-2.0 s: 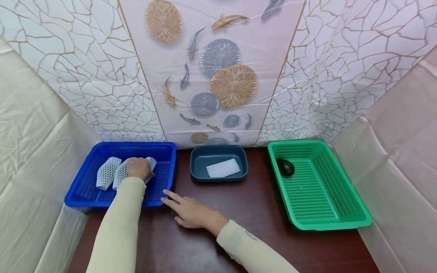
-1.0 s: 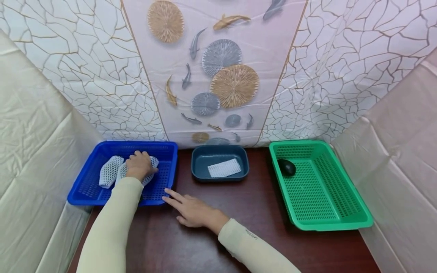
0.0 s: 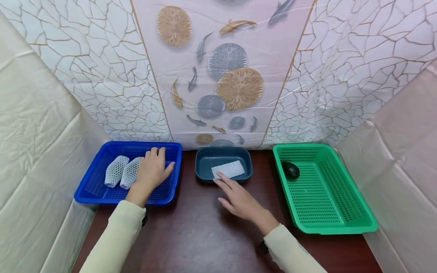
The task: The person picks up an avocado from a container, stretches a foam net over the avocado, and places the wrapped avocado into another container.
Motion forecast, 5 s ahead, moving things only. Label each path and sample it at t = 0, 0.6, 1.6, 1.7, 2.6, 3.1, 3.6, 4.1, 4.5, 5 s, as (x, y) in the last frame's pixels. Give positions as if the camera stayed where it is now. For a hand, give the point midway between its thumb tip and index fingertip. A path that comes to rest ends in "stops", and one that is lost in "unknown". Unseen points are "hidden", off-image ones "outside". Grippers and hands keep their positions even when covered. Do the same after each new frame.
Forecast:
left hand: (173, 156) (197, 166) (225, 188) (225, 188) (219, 183) (216, 179) stops
right hand: (220, 188) (248, 178) (282, 164) (285, 163) (292, 159) (294, 164) stops

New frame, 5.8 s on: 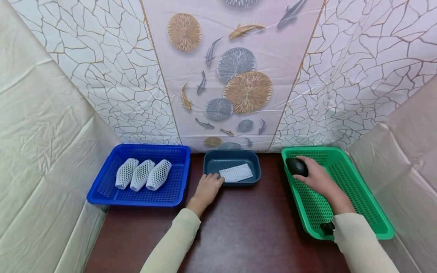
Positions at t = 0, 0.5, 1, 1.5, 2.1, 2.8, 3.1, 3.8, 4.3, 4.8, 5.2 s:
dark green avocado: (297, 167) (276, 176) (261, 195) (256, 206) stops
left hand: (225, 180) (225, 180) (225, 180) (225, 181) (225, 180) (225, 180) (225, 180) (227, 177) (231, 172) stops
right hand: (298, 165) (278, 174) (263, 194) (258, 203) (258, 206) (259, 205) (258, 205) (257, 200) (252, 184) (248, 173) (247, 173)

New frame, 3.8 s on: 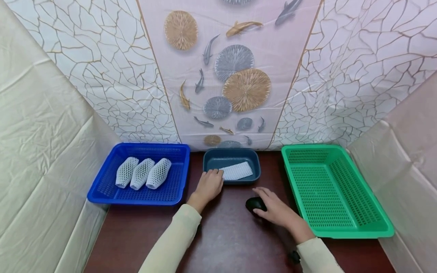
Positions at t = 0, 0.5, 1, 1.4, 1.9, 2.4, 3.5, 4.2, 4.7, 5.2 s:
white foam net sleeve: (236, 171) (236, 171) (237, 171) (237, 171) (239, 169) (241, 164) (243, 171) (246, 175) (247, 181) (241, 184)
left hand: (227, 176) (231, 171) (232, 169) (232, 171) (232, 166) (233, 165) (236, 171) (247, 171) (247, 171) (239, 167)
right hand: (257, 198) (252, 183) (247, 172) (246, 171) (251, 167) (261, 162) (258, 166) (255, 174) (254, 178) (256, 188)

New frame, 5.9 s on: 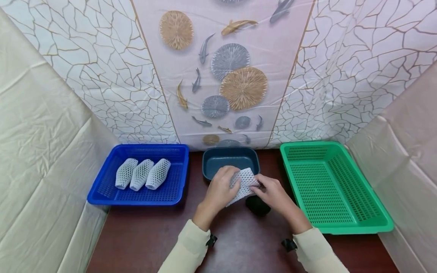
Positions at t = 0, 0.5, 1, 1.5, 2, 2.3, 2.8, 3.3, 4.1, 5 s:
white foam net sleeve: (244, 185) (246, 183) (242, 187) (242, 189) (242, 182) (243, 183) (243, 184) (239, 182) (236, 182) (234, 182)
left hand: (244, 174) (248, 179) (241, 176) (240, 177) (243, 178) (248, 181) (247, 186) (241, 184) (237, 183) (235, 183)
right hand: (254, 185) (251, 183) (257, 189) (257, 191) (255, 185) (255, 186) (255, 185) (258, 190) (261, 202) (264, 195)

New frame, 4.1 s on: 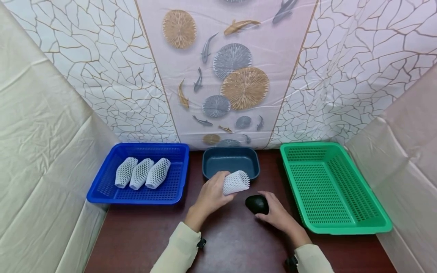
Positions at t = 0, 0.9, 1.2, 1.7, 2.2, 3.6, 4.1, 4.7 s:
dark green avocado: (257, 204) (260, 197) (263, 188) (264, 183) (259, 183) (247, 188) (246, 189) (245, 192)
white foam net sleeve: (236, 182) (234, 182) (234, 182) (236, 183) (237, 184) (241, 190) stops
left hand: (237, 183) (235, 183) (236, 183) (236, 184) (238, 184) (248, 190) stops
right hand: (261, 201) (264, 195) (268, 187) (270, 182) (263, 182) (253, 187) (252, 187) (250, 188)

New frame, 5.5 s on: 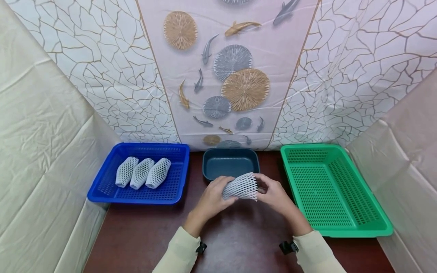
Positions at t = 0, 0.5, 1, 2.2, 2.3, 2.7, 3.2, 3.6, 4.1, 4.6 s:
dark green avocado: (244, 187) (243, 187) (242, 190) (195, 168) (191, 166) (176, 162) (171, 164) (172, 165) (173, 169) (175, 170)
white foam net sleeve: (241, 187) (243, 187) (243, 190) (196, 167) (193, 166) (177, 160) (171, 164) (172, 165) (173, 169) (175, 170)
left hand: (241, 188) (244, 188) (244, 185) (199, 168) (196, 167) (180, 162) (176, 161) (178, 162) (181, 165) (181, 167)
right hand: (256, 183) (249, 184) (246, 186) (228, 184) (225, 185) (212, 191) (191, 199) (185, 204) stops

